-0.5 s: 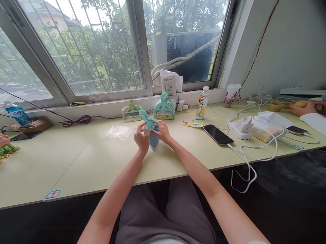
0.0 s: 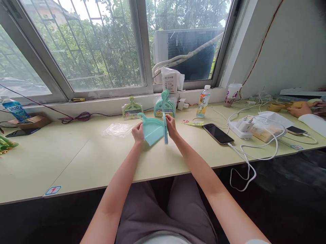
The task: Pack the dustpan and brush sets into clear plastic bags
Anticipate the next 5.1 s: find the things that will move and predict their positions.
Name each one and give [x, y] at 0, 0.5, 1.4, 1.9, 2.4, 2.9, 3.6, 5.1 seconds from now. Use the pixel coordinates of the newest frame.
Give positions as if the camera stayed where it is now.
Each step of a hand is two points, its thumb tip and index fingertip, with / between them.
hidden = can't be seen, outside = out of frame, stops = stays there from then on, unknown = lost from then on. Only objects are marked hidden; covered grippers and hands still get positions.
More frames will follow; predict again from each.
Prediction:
teal dustpan: [152, 130] [150, 135] [166, 138] [165, 138] [166, 140] [165, 137] [161, 129] [150, 128]
teal brush with blue bristles: [165, 129] [177, 134] [166, 137] [166, 138] [167, 140] [166, 138] [162, 133] [151, 129]
yellow printed label card: [194, 123] [194, 123] [194, 123] [194, 123] [194, 123] [194, 123] hidden [159, 120]
left hand: [142, 125]/[143, 122] [139, 131]/[140, 130] [155, 134]/[155, 136] [150, 137]/[155, 131] [153, 138]/[156, 133] [153, 137]/[156, 139] [160, 130]/[156, 123] [144, 127]/[144, 127]
right hand: [163, 117]/[161, 120] [171, 128]/[173, 127] [160, 131]/[161, 131] [157, 134]/[157, 133] [158, 137]/[158, 136] [158, 136]/[158, 135] [159, 123]/[160, 123] [160, 122]/[159, 119]

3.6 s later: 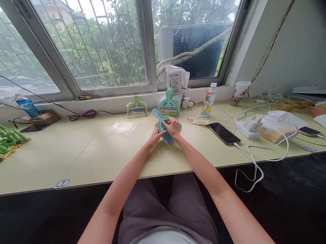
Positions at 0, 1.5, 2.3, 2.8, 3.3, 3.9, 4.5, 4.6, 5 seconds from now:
teal dustpan: [165, 127] [153, 126] [152, 124] [152, 124] [153, 123] [157, 121] [162, 120] stops
teal brush with blue bristles: [166, 131] [155, 127] [152, 126] [152, 126] [154, 124] [158, 122] [163, 121] stops
yellow printed label card: hidden [162, 118] [158, 126] [158, 126] [157, 125] [161, 123] [166, 123] [167, 122] [169, 121]
clear plastic bag: [123, 127] [123, 127] [123, 127] [123, 127] [123, 127] [123, 127] [137, 120] [139, 119] [137, 123]
left hand: [164, 128]/[160, 121] [148, 125]/[148, 125] [152, 127]/[147, 123] [152, 128]/[148, 124] [152, 127]/[148, 123] [143, 123]/[143, 120] [139, 127]/[145, 121] [140, 127]/[148, 124] [137, 130]/[144, 132]
right hand: [163, 121]/[164, 121] [164, 120]/[163, 117] [155, 131]/[152, 126] [154, 132]/[152, 126] [162, 122]/[165, 119] [163, 124]/[164, 122] [167, 123]/[169, 121] stops

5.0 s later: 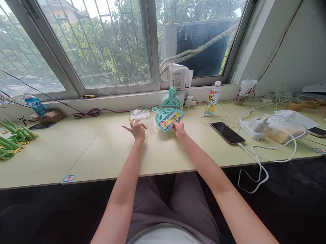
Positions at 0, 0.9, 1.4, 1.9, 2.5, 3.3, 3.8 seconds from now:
teal dustpan: [167, 119] [164, 123] [161, 125] [164, 119] [167, 112] [161, 113] [160, 114]
teal brush with blue bristles: [168, 119] [165, 124] [161, 125] [164, 120] [167, 113] [163, 116] [162, 116]
yellow printed label card: [171, 120] [168, 124] [165, 125] [167, 121] [171, 117] [166, 119] [165, 120]
clear plastic bag: [140, 121] [136, 126] [133, 123] [152, 108] [149, 105] [154, 104] [157, 105]
left hand: [140, 128]/[146, 130] [145, 133]/[148, 130] [144, 131]/[143, 120] [150, 129]/[158, 117] [143, 118]/[145, 117] [154, 119]/[158, 118] [159, 122]/[161, 120]
right hand: [172, 122]/[173, 120] [169, 124]/[170, 122] [167, 125]/[167, 123] [168, 121]/[169, 119] [171, 117]/[173, 115] [166, 119]/[168, 118] [166, 119]/[168, 118]

